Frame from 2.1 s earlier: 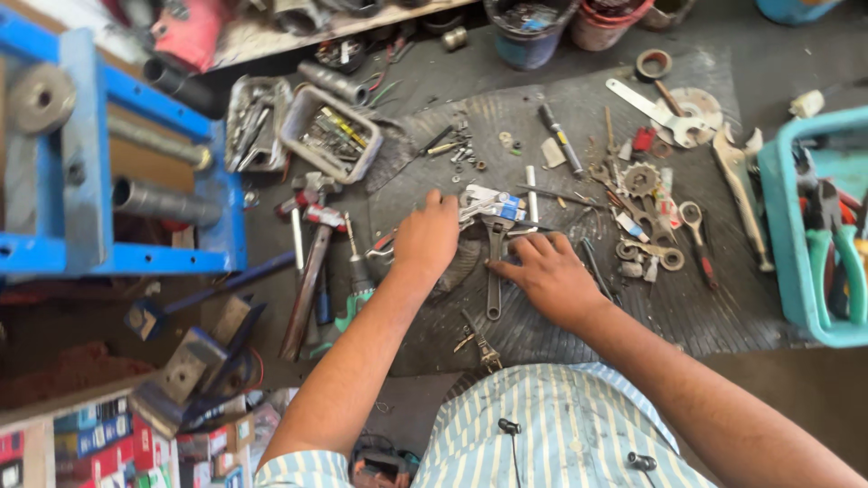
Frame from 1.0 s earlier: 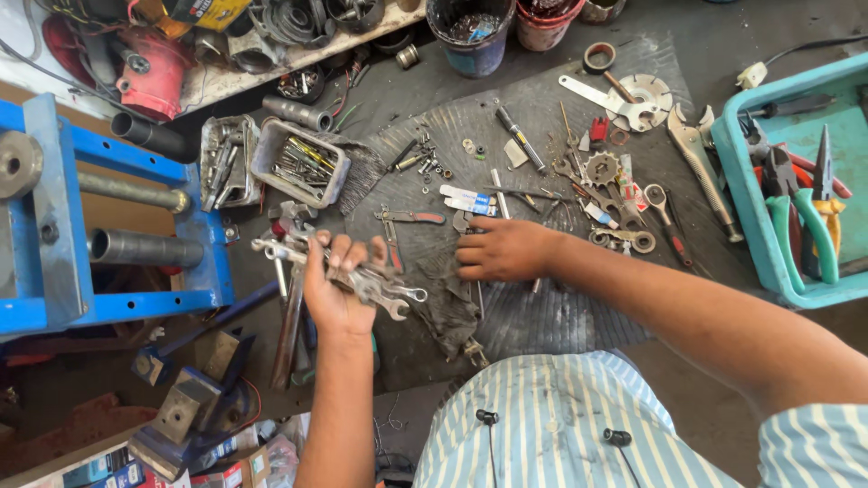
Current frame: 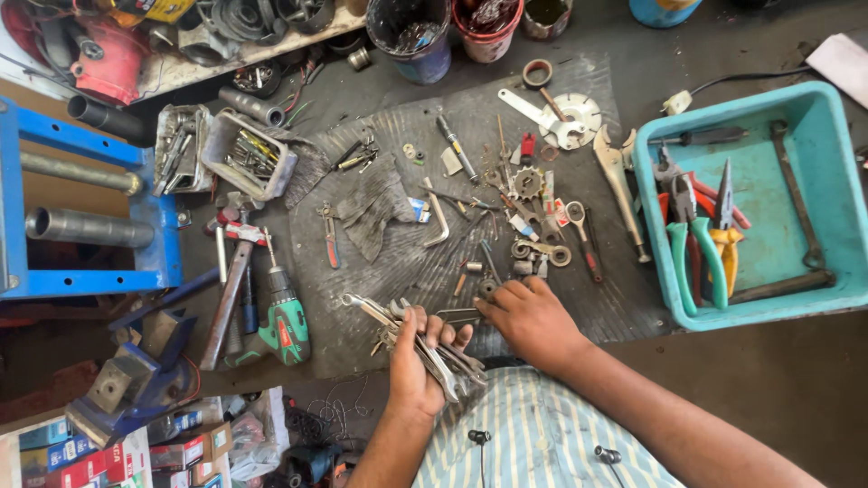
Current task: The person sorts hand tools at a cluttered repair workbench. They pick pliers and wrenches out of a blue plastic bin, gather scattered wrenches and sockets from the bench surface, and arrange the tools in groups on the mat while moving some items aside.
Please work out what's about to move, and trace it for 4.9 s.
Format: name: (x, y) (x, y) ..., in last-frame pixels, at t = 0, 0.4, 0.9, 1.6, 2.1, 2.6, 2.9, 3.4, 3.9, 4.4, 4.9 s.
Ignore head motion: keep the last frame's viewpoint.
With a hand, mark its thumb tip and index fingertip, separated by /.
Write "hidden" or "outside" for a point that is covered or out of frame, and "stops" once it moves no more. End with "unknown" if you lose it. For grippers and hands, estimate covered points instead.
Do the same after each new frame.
bunch of steel wrenches: (427, 347) (446, 343) (466, 303) (474, 275) (472, 270) (472, 270) (469, 267) (534, 260) (751, 223) (749, 208) (759, 189)
small toothed sprocket: (528, 183) (528, 183) (528, 183) (528, 183) (534, 192) (539, 200) (532, 203) stops
flat multi-hole spanner: (532, 220) (521, 212) (532, 213) (550, 214) hidden hidden hidden hidden hidden hidden hidden
left hand: (407, 309)/(419, 332) (433, 307)/(442, 322) (465, 277)/(478, 264) (478, 255)/(495, 261) (481, 257)/(487, 249) (473, 248)/(487, 244) (478, 250)/(482, 244) (524, 234)/(553, 242) (724, 162)/(777, 196) (727, 158)/(768, 182) (734, 177)/(740, 185)
right hand: (500, 322)/(480, 301) (517, 224)/(541, 206) (534, 245)/(552, 238) (551, 230)/(577, 225) (508, 199)/(529, 182) (522, 209)/(529, 208) (527, 240)/(536, 233) (574, 279)/(563, 249) (843, 286)/(857, 264) (806, 264)/(803, 232) (771, 248)/(779, 213)

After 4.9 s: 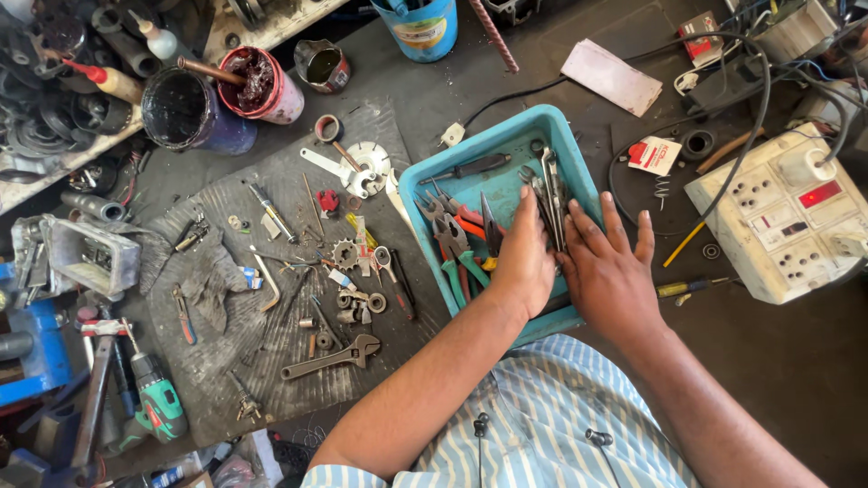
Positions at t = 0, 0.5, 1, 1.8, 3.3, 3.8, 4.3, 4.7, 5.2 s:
bunch of steel wrenches: (548, 201) (544, 197) (548, 203) (543, 202) (542, 220) stops
left hand: (521, 194)/(548, 192) (558, 216)/(557, 196) (571, 246)/(560, 221) (567, 264)/(547, 223) (341, 371)/(334, 359) (328, 365)/(322, 349) (324, 360)/(323, 344) stops
right hand: (563, 258)/(567, 221) (559, 260)/(559, 230) (584, 255)/(576, 227) (579, 236)/(564, 212) unknown

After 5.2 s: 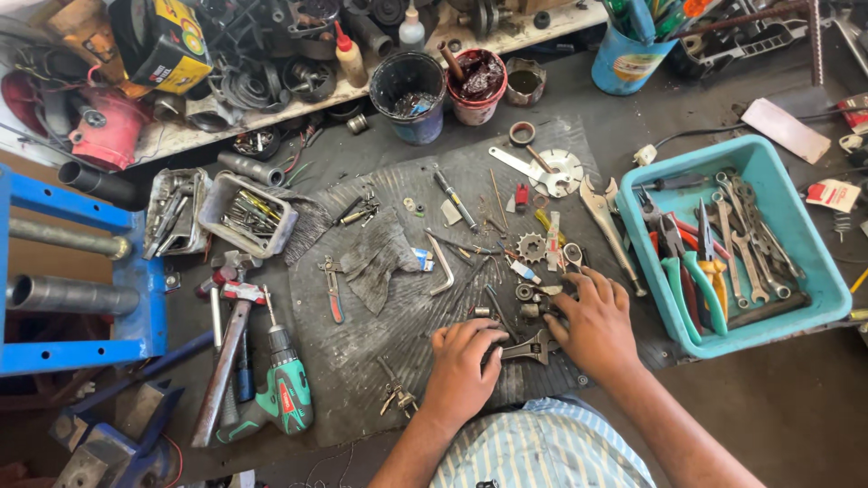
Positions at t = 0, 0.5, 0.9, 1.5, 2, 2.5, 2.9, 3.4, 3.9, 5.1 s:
large steel socket: (530, 310) (530, 310) (529, 311) (539, 327) (514, 330) (505, 325) (295, 222) (141, 206) hidden hidden
left hand: (501, 353)/(504, 338) (537, 340)/(532, 320) (412, 247)/(406, 239) (522, 339)/(522, 313) (496, 331)/(506, 326) (492, 329)/(500, 325) (300, 233)/(295, 222) (151, 197)/(138, 190) (406, 249)/(407, 229) (212, 485)/(162, 443)
right hand: (549, 319)/(556, 302) (544, 342)/(542, 326) (536, 329)/(543, 308) (547, 345)/(541, 325) (529, 349)/(530, 321) (523, 345)/(533, 333) (582, 333)/(584, 320) (573, 339)/(577, 327) (564, 341)/(565, 327) (487, 326)/(493, 314)

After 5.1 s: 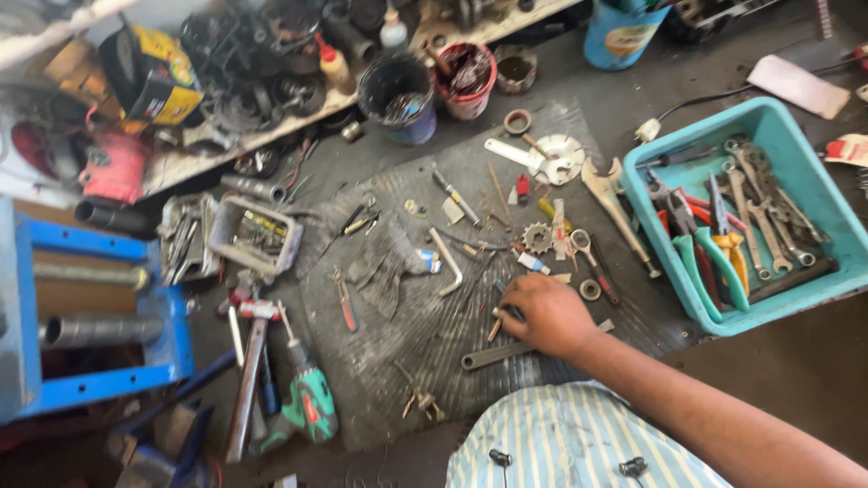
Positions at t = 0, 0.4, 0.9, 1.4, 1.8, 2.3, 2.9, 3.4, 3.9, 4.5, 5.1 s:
ratchet with red and black handle: (594, 266) (594, 266) (594, 266) (594, 266) (594, 266) (594, 266) (594, 266) (594, 266) (594, 266) (577, 258) (651, 292)
small chrome socket: (499, 313) (499, 313) (524, 336) (542, 380) (559, 375) (592, 337) (580, 320) (538, 300) (493, 293) (528, 300) (561, 298)
left hand: outside/(173, 487) outside/(281, 479) (491, 392)/(481, 353) (526, 397)/(507, 362) (544, 387)/(523, 351) (583, 349)/(576, 341) (577, 321)/(569, 315) (542, 302)/(536, 292) (500, 300)/(489, 291) (530, 306)/(518, 294) (560, 303)/(559, 289)
right hand: (502, 321)/(507, 308) (515, 325)/(494, 303) (528, 355)/(529, 325) (547, 397)/(559, 378) (566, 393)/(568, 364) (617, 350)/(623, 328) (781, 211)/(785, 192) (816, 156)/(823, 139) (717, 193)/(719, 185) (582, 274)/(595, 263) (655, 288)/(611, 294)

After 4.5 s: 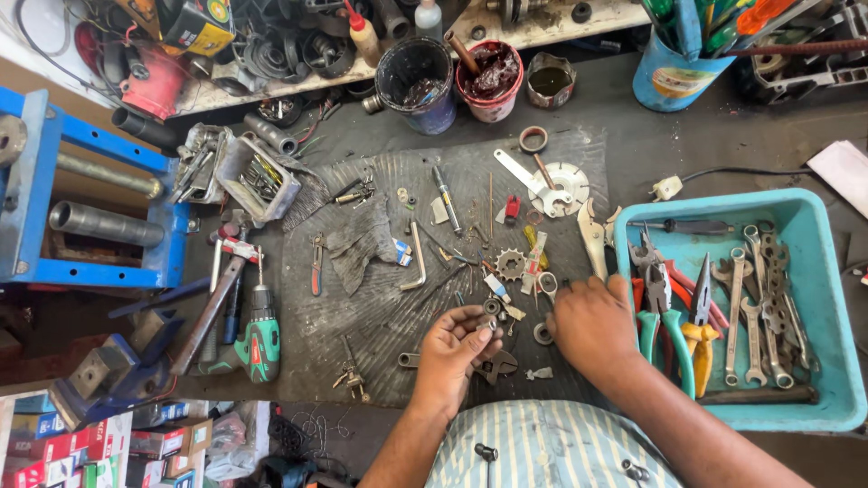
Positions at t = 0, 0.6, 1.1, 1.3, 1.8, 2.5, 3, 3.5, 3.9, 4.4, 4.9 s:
ratchet with red and black handle: (552, 298) (602, 361) (589, 346) (579, 358) (576, 363) (568, 363) (573, 363) (563, 367) (562, 368) (576, 379) (589, 423)
small chrome socket: (488, 323) (517, 333) (553, 345) (550, 342) (555, 353) (547, 351) (529, 345) (540, 356) (541, 360) (553, 371) hidden
left hand: (484, 330)/(480, 314) (510, 339)/(518, 324) (553, 359)/(546, 335) (554, 354)/(549, 334) (558, 367)/(553, 339) (552, 366)/(545, 339) (535, 357)/(529, 335) (542, 371)/(536, 357) (543, 370)/(539, 349) (555, 396)/(545, 362) (576, 457)/(560, 427)
right hand: (552, 316)/(570, 309) (607, 358)/(567, 347) (618, 325)/(578, 345) (603, 341)/(561, 354) (591, 349)/(546, 350) (582, 354)/(541, 357) (587, 349)/(554, 362) (579, 357)/(540, 358) (575, 360)/(536, 365) (611, 360)/(543, 373) (581, 427)/(552, 437)

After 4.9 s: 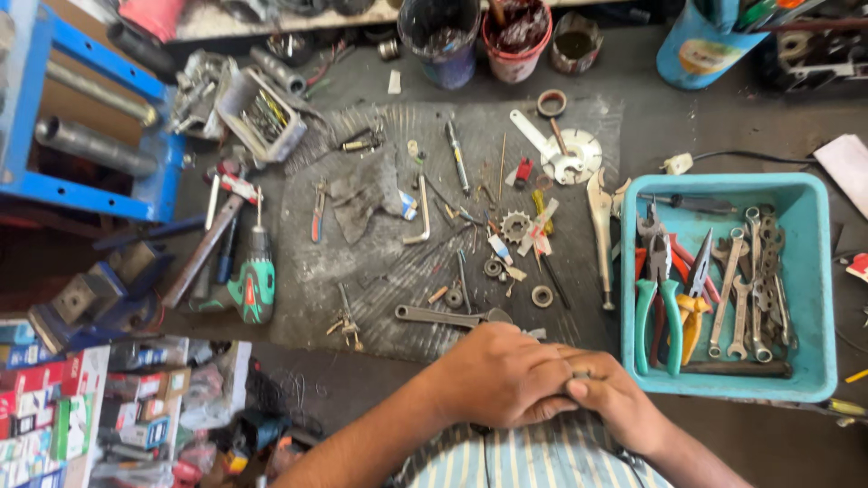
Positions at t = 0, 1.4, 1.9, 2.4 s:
ratchet with red and black handle: (580, 380) (734, 277) (737, 269) (763, 260)
left hand: (570, 405)/(557, 377) (455, 475)/(441, 471) unknown
right hand: (574, 381)/(543, 391) (773, 308)/(783, 290) (728, 303)/(751, 289) (746, 307)/(771, 296)

